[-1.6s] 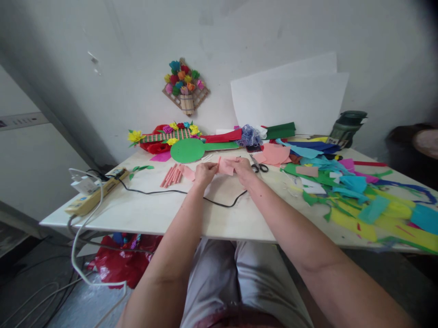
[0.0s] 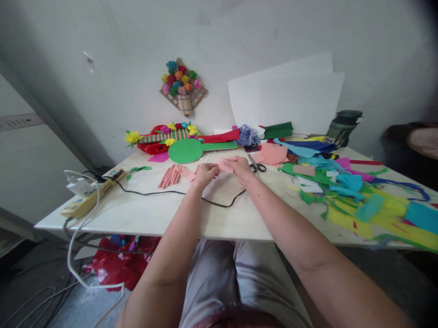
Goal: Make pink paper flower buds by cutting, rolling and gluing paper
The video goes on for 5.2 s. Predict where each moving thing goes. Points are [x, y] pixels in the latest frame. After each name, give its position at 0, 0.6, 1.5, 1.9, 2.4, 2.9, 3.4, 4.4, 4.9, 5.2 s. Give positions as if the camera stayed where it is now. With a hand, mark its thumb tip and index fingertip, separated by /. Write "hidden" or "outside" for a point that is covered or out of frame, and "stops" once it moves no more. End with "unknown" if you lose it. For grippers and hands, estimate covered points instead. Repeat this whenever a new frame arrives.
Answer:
pink paper with rolled edge: [225, 165] [224, 165] [223, 165] [214, 151] [219, 152] [219, 154] [222, 156] [220, 157] [219, 159] [224, 155]
left hand: [216, 170]/[218, 175] [220, 162]/[218, 170] [219, 166]/[216, 168] [210, 157]/[208, 158] [216, 160]/[215, 160] [210, 159]/[208, 160] [214, 160]/[213, 160] [215, 160]/[213, 164] [211, 159]/[209, 164] [208, 155]/[210, 160]
right hand: [222, 160]/[223, 160] [222, 159]/[223, 160] [223, 158]/[226, 162] [220, 161]/[219, 160] [217, 162]/[217, 165] [217, 165]/[219, 169] [217, 164]/[216, 166] [217, 162]/[214, 167] [215, 170]/[215, 170] [219, 163]/[217, 166]

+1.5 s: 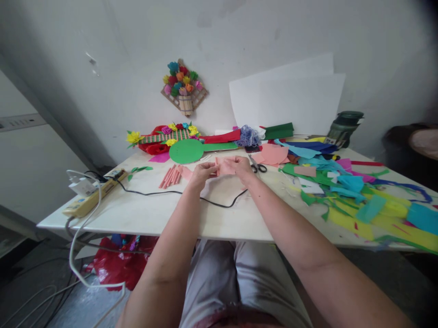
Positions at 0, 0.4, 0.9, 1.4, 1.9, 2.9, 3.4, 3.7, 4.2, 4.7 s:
pink paper with rolled edge: [224, 166] [215, 151] [220, 152] [219, 155] [223, 157] [221, 157] [220, 160] [224, 156] [224, 157] [220, 160]
left hand: [220, 167]/[217, 169] [210, 158]/[208, 158] [217, 160]/[216, 160] [211, 159]/[209, 160] [215, 160]/[214, 160] [215, 160]/[214, 164] [212, 159]/[210, 164] [209, 156]/[211, 160] [219, 162]/[218, 165] [218, 162]/[215, 167]
right hand: [224, 159]/[226, 162] [220, 161]/[219, 161] [217, 163]/[218, 165] [218, 165]/[220, 170] [218, 165]/[217, 166] [218, 162]/[214, 168] [216, 170]/[216, 171] [219, 164]/[218, 166] [218, 166]/[216, 167] [227, 159]/[226, 158]

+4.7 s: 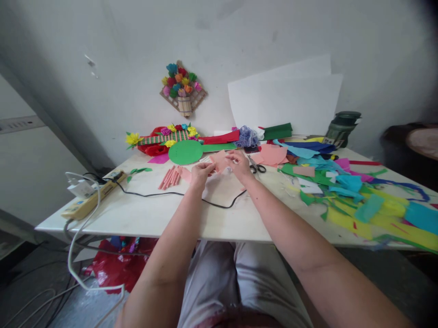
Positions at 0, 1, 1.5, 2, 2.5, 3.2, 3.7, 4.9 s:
right hand: [226, 159]/[225, 158] [222, 164]/[221, 166] [227, 163]/[225, 165] [242, 152]/[237, 155] [224, 161]/[223, 163] [222, 166]/[223, 169] [239, 150]/[238, 151] [256, 163]/[258, 162]

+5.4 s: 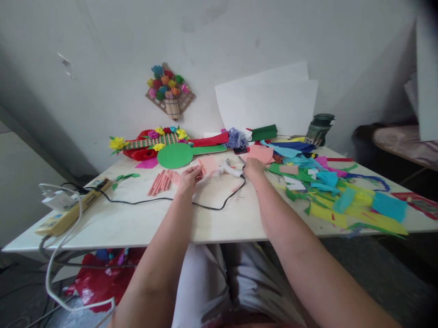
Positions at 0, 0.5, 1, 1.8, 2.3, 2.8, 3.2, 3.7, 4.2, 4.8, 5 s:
black-handled scissors: [243, 163] [238, 157] [239, 159] [219, 175] [212, 176] stops
pink paper with rolled edge: [207, 166] [205, 165] [203, 165] [195, 158] [194, 156] [193, 156] [193, 157] [193, 160] [195, 158] stops
left hand: [203, 167]/[202, 168] [200, 166]/[200, 167] [198, 165]/[197, 166] [191, 162]/[189, 164] [191, 161]/[189, 164] [190, 161]/[188, 164] [190, 162]/[187, 163] [191, 162]/[189, 164] [194, 164]/[190, 163] stops
right hand: [248, 167]/[247, 163] [237, 159]/[238, 158] [239, 147]/[235, 157] [221, 172]/[219, 180] [211, 173]/[209, 180] [209, 174]/[209, 179] [208, 175]/[213, 180] [207, 179]/[211, 180] stops

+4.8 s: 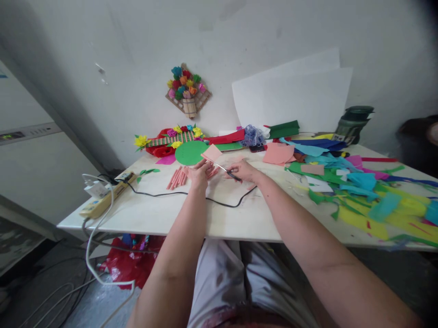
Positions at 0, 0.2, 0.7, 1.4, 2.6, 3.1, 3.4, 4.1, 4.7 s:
right hand: [225, 178]/[225, 175] [224, 178]/[225, 176] [223, 173]/[228, 176] [222, 173]/[227, 176] stops

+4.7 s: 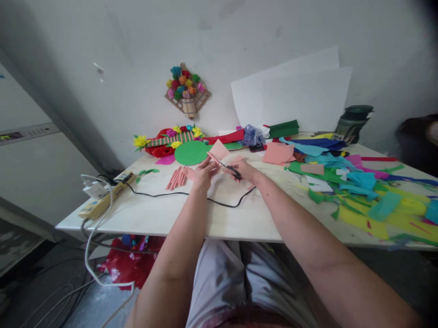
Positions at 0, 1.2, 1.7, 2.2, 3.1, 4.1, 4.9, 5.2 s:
black-handled scissors: [230, 169] [230, 169] [230, 169] [231, 168] [232, 169] [232, 168] [246, 160] [250, 160]
right hand: [221, 169]/[226, 174] [222, 172]/[225, 172] [222, 170]/[225, 172] [223, 170]/[225, 172] [223, 167]/[228, 171] [222, 167]/[225, 169] [237, 155]/[239, 155] unknown

